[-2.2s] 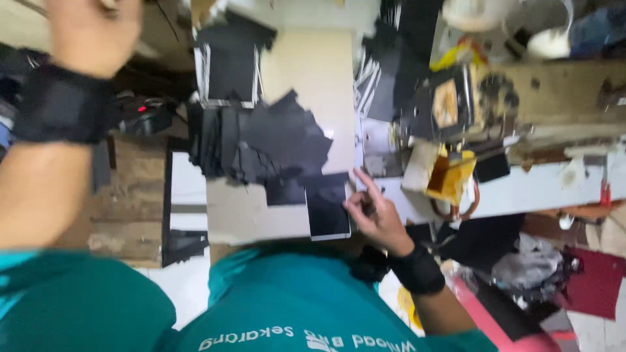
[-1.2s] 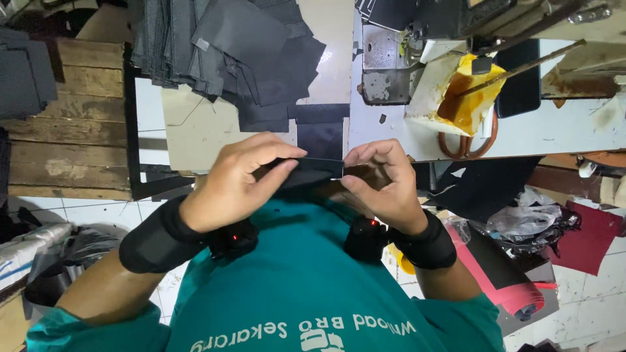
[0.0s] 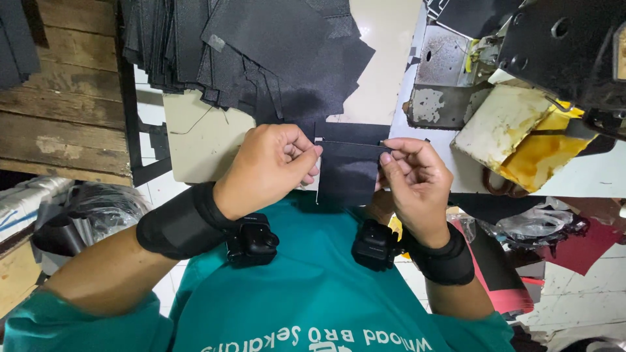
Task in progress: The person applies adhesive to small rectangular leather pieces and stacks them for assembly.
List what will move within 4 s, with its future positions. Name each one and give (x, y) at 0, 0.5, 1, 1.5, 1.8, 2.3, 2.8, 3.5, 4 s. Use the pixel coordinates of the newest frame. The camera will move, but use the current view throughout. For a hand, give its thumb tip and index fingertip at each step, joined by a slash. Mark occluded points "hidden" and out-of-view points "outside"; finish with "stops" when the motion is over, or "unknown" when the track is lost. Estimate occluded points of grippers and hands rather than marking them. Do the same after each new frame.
right hand: (385, 159)/(386, 145) (383, 157)/(385, 136) (380, 156)/(384, 134) (380, 155)/(386, 133) (381, 153)/(386, 132) (380, 151)/(385, 132) (379, 149)/(386, 133) (376, 149)/(381, 134) (375, 150)/(380, 135)

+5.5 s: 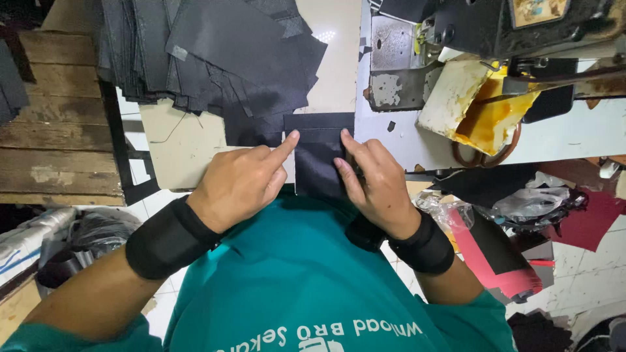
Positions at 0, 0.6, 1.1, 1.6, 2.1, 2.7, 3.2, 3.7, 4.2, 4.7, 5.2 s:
black T-shaped leather piece with white backing: (319, 147) (314, 143) (323, 138) (328, 138) (333, 124) (321, 121) (335, 111) (321, 166) (305, 182) (310, 174) (299, 182)
black leather strip with fabric flap: (319, 161) (314, 156) (324, 147) (332, 150) (340, 146) (321, 131) (336, 122) (319, 176) (306, 194) (309, 184) (299, 191)
left hand: (281, 171)/(295, 135) (273, 183)/(272, 168) (289, 192)/(288, 159) (312, 188)/(328, 135) (332, 186)/(348, 121) (310, 201)/(339, 168) (284, 186)/(269, 184) (290, 170)/(300, 146) (277, 200)/(285, 180) (247, 177)/(254, 170) (246, 182)/(252, 166)
right hand: (338, 162)/(343, 132) (344, 181)/(350, 155) (349, 150)/(350, 143) (364, 142)/(357, 130) (368, 129)/(362, 96) (361, 134)/(361, 96) (360, 151)/(357, 139) (381, 192)/(403, 169) (366, 156)/(360, 132) (373, 143)/(373, 131) (358, 159)/(358, 148)

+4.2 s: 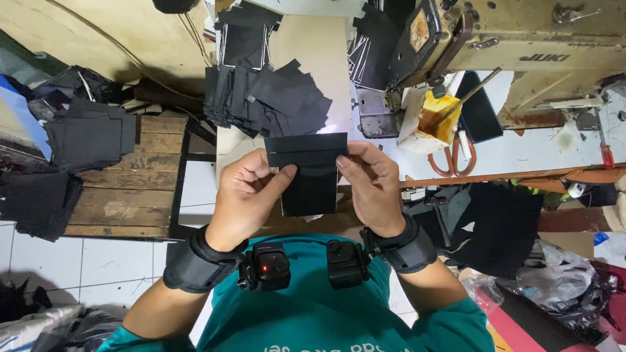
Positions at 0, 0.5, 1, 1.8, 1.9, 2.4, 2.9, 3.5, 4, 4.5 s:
left hand: (291, 172)/(297, 159) (277, 163)/(281, 158) (276, 164)/(280, 153) (273, 163)/(274, 157) (273, 165)/(274, 158) (278, 170)/(279, 161) (277, 171)/(278, 160) (279, 172)/(282, 161) (282, 175)/(284, 165) (286, 172)/(288, 160)
right hand: (343, 161)/(338, 147) (346, 155)/(345, 147) (337, 159)/(337, 153) (328, 164)/(327, 150) (329, 164)/(327, 153) (333, 160)/(330, 153) (341, 160)/(338, 153) (337, 164)/(331, 151) (335, 164)/(334, 160) (341, 159)/(340, 158)

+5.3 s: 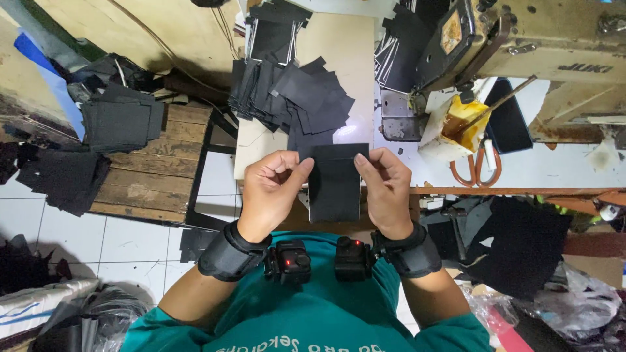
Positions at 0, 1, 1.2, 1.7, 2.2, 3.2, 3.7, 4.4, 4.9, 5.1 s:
black T-shaped leather piece with white backing: (335, 179) (308, 156) (309, 159) (310, 159) (307, 162) (96, 230) (167, 263) (211, 245) stops
black leather strip with fabric flap: (335, 189) (309, 164) (308, 167) (310, 168) (306, 171) (108, 233) (172, 264) (212, 248) stops
left hand: (308, 164)/(308, 165) (297, 174)/(293, 147) (301, 175)/(299, 148) (302, 198)/(303, 169) (269, 213)/(289, 190) (102, 257)/(106, 255) (168, 279)/(167, 281) (142, 202)/(145, 219) (233, 85)/(232, 81) (268, 71)/(254, 66)
right hand: (359, 159)/(360, 166) (333, 175)/(329, 145) (319, 178)/(317, 146) (316, 193)/(316, 160) (321, 200)/(314, 173) (294, 196)/(289, 170) (300, 190)/(295, 168) (308, 173)/(305, 161) (349, 166)/(350, 157) (352, 168)/(354, 158)

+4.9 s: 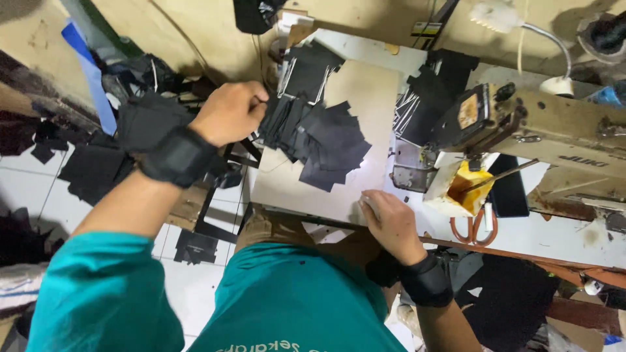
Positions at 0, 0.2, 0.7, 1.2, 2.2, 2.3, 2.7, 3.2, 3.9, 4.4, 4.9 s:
small stack of white-backed black leather pieces: (307, 74) (307, 74) (316, 69) (309, 68) (367, 178) (366, 178) (359, 177) (362, 180) stops
left hand: (262, 106)/(261, 100) (295, 93)/(283, 85) (314, 93)/(299, 84) (310, 83)/(286, 71) (359, 192)/(359, 186) (356, 191)/(357, 186) (352, 190)/(354, 187) (351, 193)/(354, 189) (356, 194)/(358, 188) (363, 196)/(364, 189) (362, 195)/(359, 192)
right hand: (363, 203)/(365, 194) (365, 205)/(368, 196) (363, 206)/(365, 196) (363, 206)/(364, 197) (362, 197)/(367, 181) (361, 198)/(365, 183) (360, 200)/(360, 188) (366, 199)/(367, 185) stops

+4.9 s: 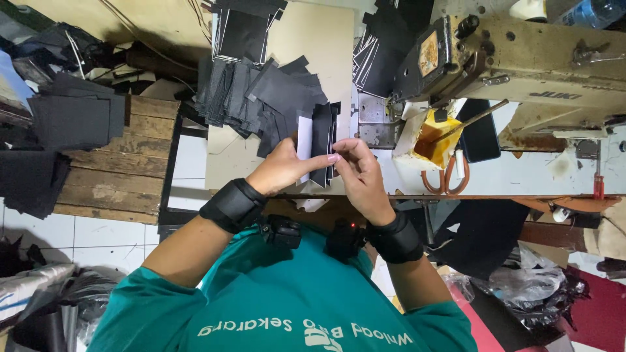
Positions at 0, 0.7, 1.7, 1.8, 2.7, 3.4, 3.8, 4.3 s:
small stack of white-backed black leather pieces: (322, 143) (331, 142) (325, 133) (326, 137) (387, 149) stops
black T-shaped leather piece with white backing: hidden hidden (315, 134) (313, 139) (305, 153) (295, 140) (309, 143) (315, 147)
small white stick: (460, 164) (460, 164) (460, 164) (460, 164) (481, 164) (498, 159) (454, 141) (458, 146)
left hand: (332, 160)/(330, 155) (326, 158)/(327, 146) (327, 148)/(301, 124) (325, 146)/(300, 124) (304, 150)/(286, 139) (294, 132)/(279, 128) (300, 138)/(291, 119) (304, 144)/(302, 134)
right hand: (336, 158)/(335, 149) (334, 159)/(336, 148) (329, 161)/(336, 139) (332, 161)/(341, 134) (485, 173)/(493, 168) (500, 165)/(508, 161) (456, 145)/(461, 134) (465, 144)/(467, 137)

